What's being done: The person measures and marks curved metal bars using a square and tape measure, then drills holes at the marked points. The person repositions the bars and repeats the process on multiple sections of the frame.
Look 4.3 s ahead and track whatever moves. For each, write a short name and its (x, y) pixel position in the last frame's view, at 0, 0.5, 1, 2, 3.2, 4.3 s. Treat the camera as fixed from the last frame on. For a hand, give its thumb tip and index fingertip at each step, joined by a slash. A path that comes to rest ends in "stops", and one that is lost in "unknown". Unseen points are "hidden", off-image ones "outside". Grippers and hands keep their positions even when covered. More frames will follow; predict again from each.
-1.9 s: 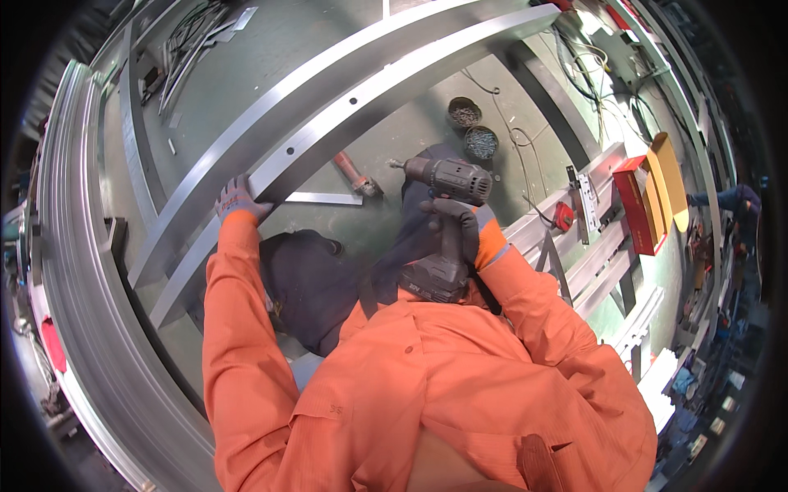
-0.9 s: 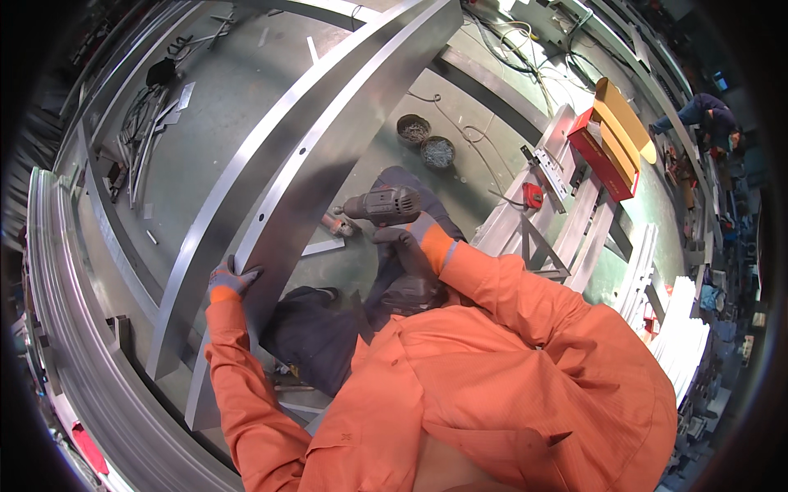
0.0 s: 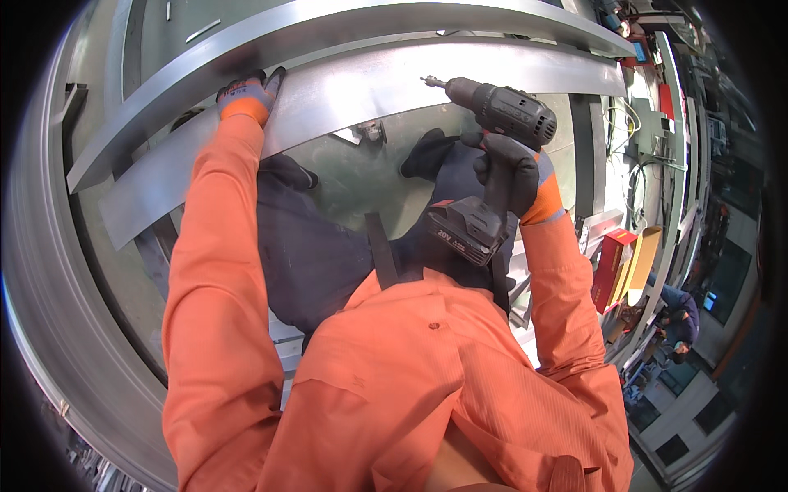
black cordless drill: (499, 141) (441, 100) (449, 99) (429, 69) (432, 80) (461, 70)
aluminum bar with drilled holes: (376, 81) (344, 96) stops
right hand: (490, 141)/(478, 130) (429, 97)/(425, 99) (434, 102)/(429, 99) (434, 85)/(431, 78) (445, 97)/(429, 85) (467, 99)/(450, 89)

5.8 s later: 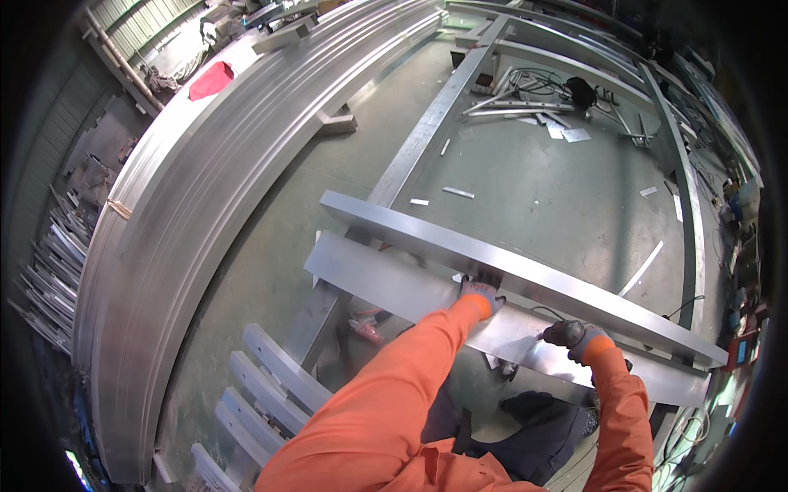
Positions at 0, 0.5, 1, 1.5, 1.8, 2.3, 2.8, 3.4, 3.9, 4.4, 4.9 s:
black cordless drill: (566, 336) (565, 335) (568, 335) (599, 363) (600, 355) (595, 373) (564, 325) (605, 363) (596, 371) (607, 375) (603, 356)
left hand: (506, 297)/(497, 284) (575, 319)/(569, 314) (573, 316)/(565, 308) (573, 310)/(565, 305) (565, 301)/(561, 298) (569, 314)/(565, 305) (570, 311)/(555, 304) (575, 311)/(568, 304) (563, 323)/(558, 317) (573, 316)/(568, 310) (558, 303)/(557, 293)
right hand: (568, 351)/(571, 348) (560, 346)/(564, 347) (557, 343)/(559, 337) (557, 345)/(557, 337) (555, 338)/(556, 331) (558, 341)/(558, 338) (560, 341)/(561, 332) (559, 339)/(562, 336) (552, 341)/(557, 335) (560, 342)/(561, 335) (542, 337)/(546, 331)

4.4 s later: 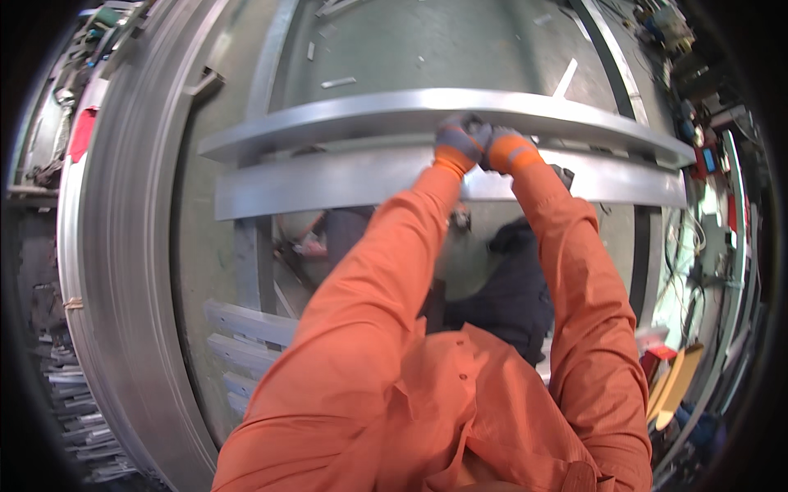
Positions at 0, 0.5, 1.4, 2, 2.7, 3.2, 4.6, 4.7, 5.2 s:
black cordless drill: (557, 176) (544, 158) (553, 162) (550, 168) (546, 170) (543, 192) (550, 163) (550, 161) (544, 169)
left hand: (484, 123)/(477, 121) (462, 118)/(458, 110) (389, 181)/(377, 153) unknown
right hand: (483, 156)/(484, 151) (460, 158)/(464, 152) (538, 170)/(541, 157) (536, 183)/(539, 171) (540, 187)/(538, 176) (543, 213)/(535, 200) (565, 178)/(546, 162) (564, 174)/(545, 157) (550, 178)/(546, 167)

